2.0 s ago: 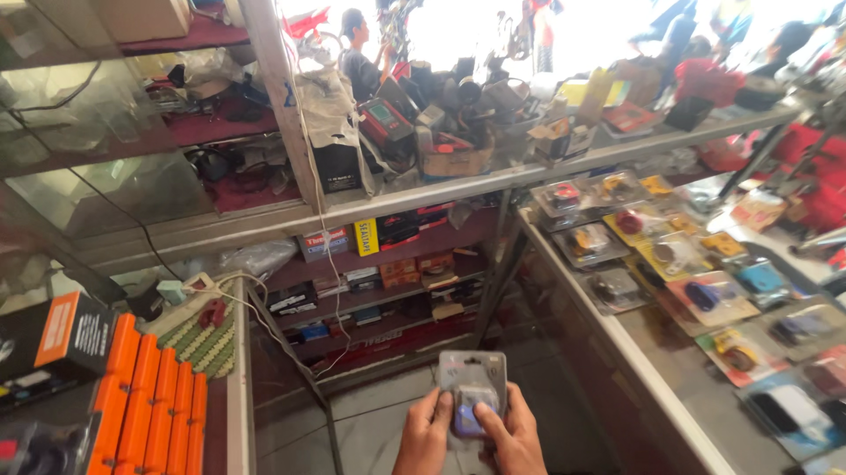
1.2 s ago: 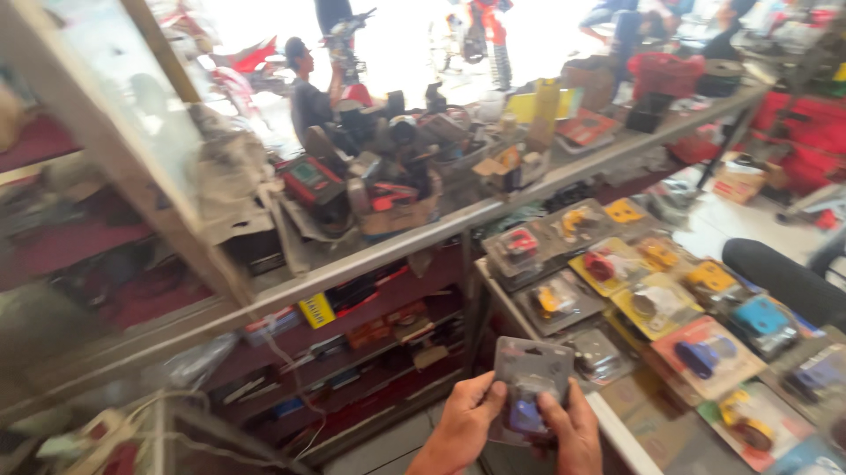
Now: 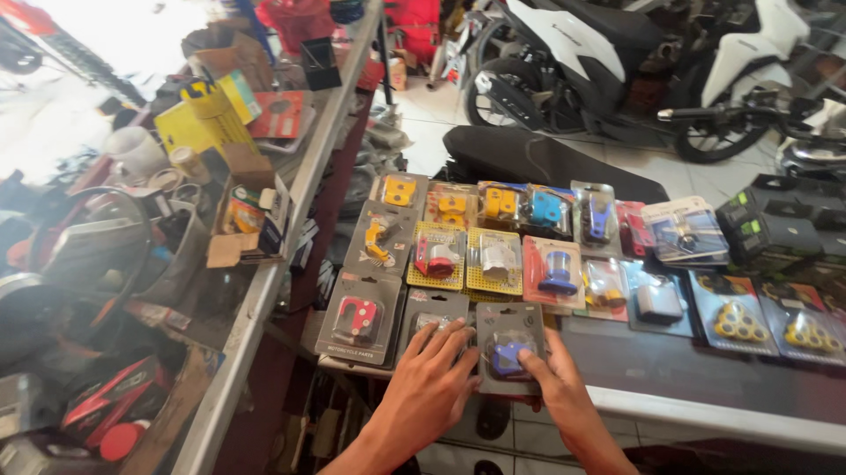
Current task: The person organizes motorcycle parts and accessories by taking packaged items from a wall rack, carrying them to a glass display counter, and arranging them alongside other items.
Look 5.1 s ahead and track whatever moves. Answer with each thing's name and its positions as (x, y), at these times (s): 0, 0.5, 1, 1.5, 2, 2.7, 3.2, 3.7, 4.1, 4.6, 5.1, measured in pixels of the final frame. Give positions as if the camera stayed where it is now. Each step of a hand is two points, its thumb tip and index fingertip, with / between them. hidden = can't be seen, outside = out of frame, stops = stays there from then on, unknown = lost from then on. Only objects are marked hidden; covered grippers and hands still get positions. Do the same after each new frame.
left hand: (472, 385)/(474, 351) (491, 388)/(504, 342) (483, 385)/(498, 340) (554, 428)/(577, 386) outside outside outside outside outside outside outside
right hand: (527, 354)/(526, 332) (518, 339)/(532, 315) (513, 347)/(535, 319) (574, 381)/(595, 353) outside outside outside outside outside outside outside

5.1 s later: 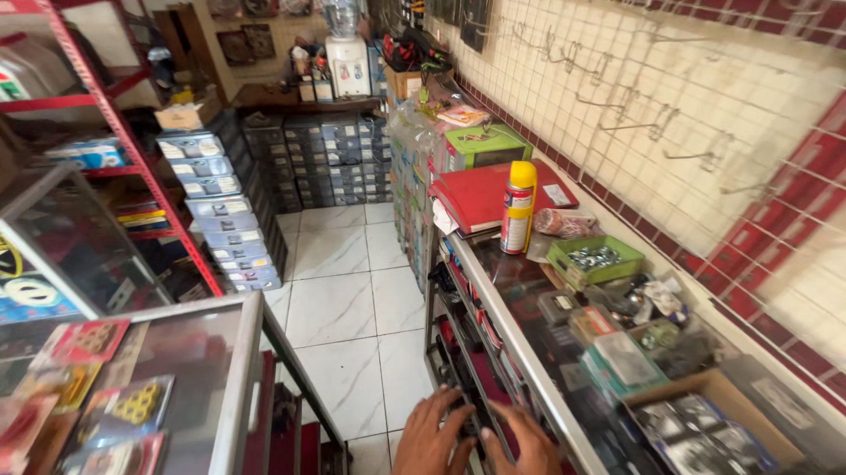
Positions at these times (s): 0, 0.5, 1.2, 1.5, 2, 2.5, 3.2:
left hand: (471, 442)/(470, 408) (410, 344)/(409, 322) (433, 221)/(437, 201) (450, 194)/(453, 178) (460, 115)/(465, 103) outside outside
right hand: (489, 430)/(492, 400) (426, 328)/(430, 311) (446, 215)/(449, 203) (463, 211)/(466, 200) (498, 190)/(506, 178) (509, 57)/(521, 45) outside

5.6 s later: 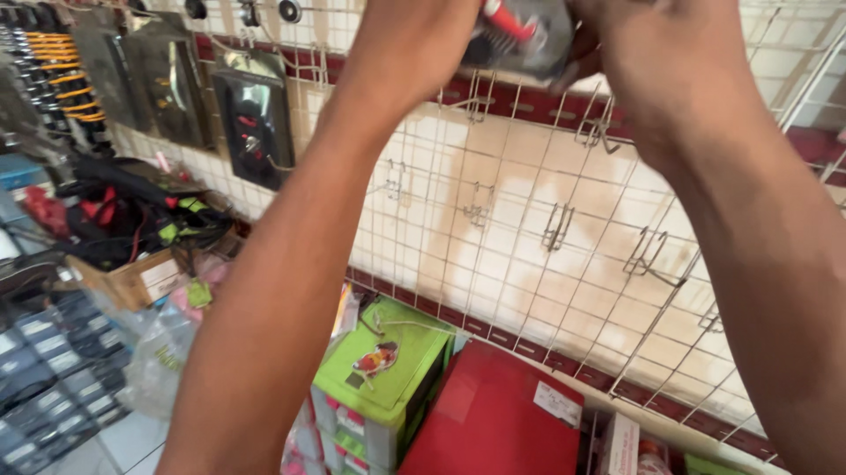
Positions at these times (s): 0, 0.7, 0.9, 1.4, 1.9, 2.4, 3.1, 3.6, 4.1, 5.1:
grey blister pack with red hook: (521, 20) (395, 287) (351, 430) outside hidden hidden hidden hidden hidden hidden
left hand: outside/(474, 27) (358, 328)/(369, 296) outside unknown
right hand: outside (464, 304)/(456, 297) (440, 439)/(425, 433) outside unknown

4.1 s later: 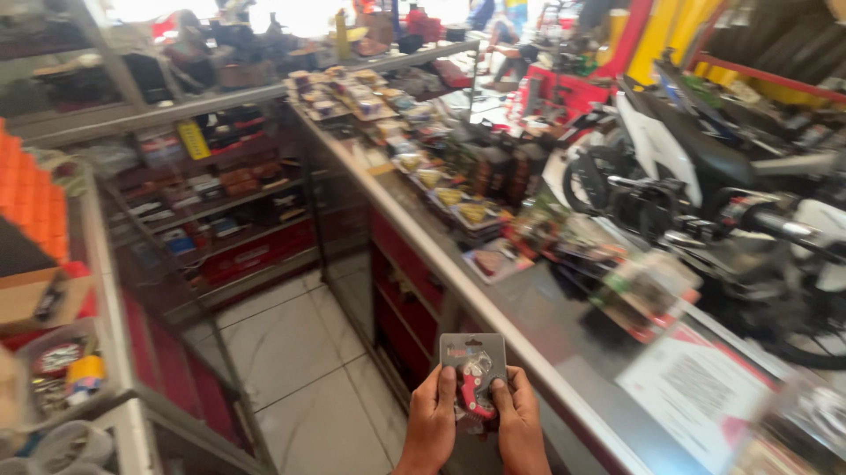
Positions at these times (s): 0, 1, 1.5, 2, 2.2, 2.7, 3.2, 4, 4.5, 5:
grey blister pack with red hook: (473, 380) (347, 247) (337, 224) (285, 176) (268, 167) (260, 151) (279, 118) (325, 94) (334, 86) (334, 100)
left hand: (449, 366)/(469, 372) (323, 232)/(343, 242) (313, 208)/(332, 220) (262, 163)/(284, 173) (245, 154)/(267, 165) (238, 134)/(259, 144) (262, 104)/(275, 119) (311, 70)/(308, 84) (316, 69)/(313, 76) (305, 64)/(311, 61)
right hand: (497, 380)/(489, 375) (364, 249)/(359, 251) (352, 226)/(347, 225) (301, 181)/(298, 182) (282, 172)/(279, 172) (275, 156)/(272, 159) (294, 120)/(290, 121) (341, 108)/(341, 111) (346, 99)/(349, 101) (340, 98)/(341, 101)

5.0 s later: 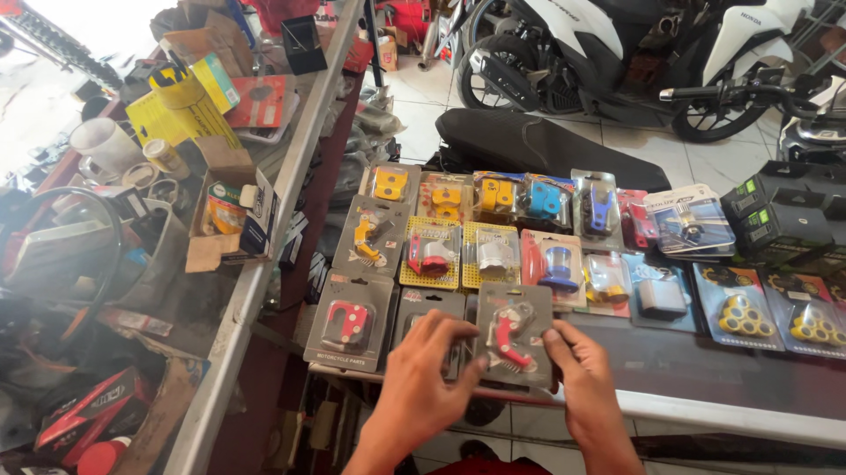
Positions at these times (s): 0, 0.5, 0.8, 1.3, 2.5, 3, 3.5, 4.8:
grey blister pack with red hook: (513, 335) (509, 341) (514, 342) (533, 340) (569, 330) (537, 338) (501, 344) (501, 342)
left hand: (480, 361)/(471, 332) (492, 391)/(486, 335) (495, 401)/(492, 340) (495, 395)/(493, 329) (501, 383)/(470, 306) (510, 398)/(498, 319) (450, 358)/(451, 319) (452, 381)/(451, 346)
right hand: (550, 331)/(533, 327) (541, 347)/(524, 340) (544, 350)/(528, 342) (570, 345)/(555, 336) (607, 336)/(593, 324) (578, 341)/(566, 330) (538, 346)/(521, 342) (542, 345)/(537, 322)

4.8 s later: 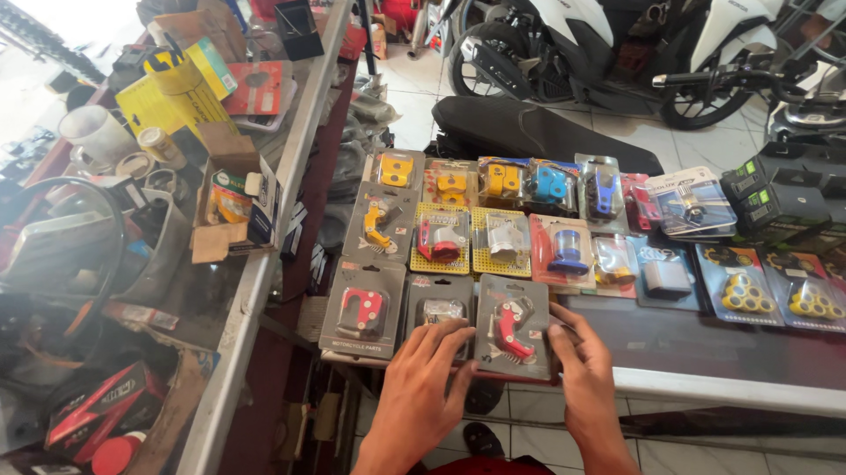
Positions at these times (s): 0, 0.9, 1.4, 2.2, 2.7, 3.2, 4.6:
left hand: (471, 366)/(469, 331) (575, 416)/(584, 383) outside outside outside outside outside
right hand: (554, 329)/(547, 307) (635, 391)/(640, 362) outside outside outside outside outside

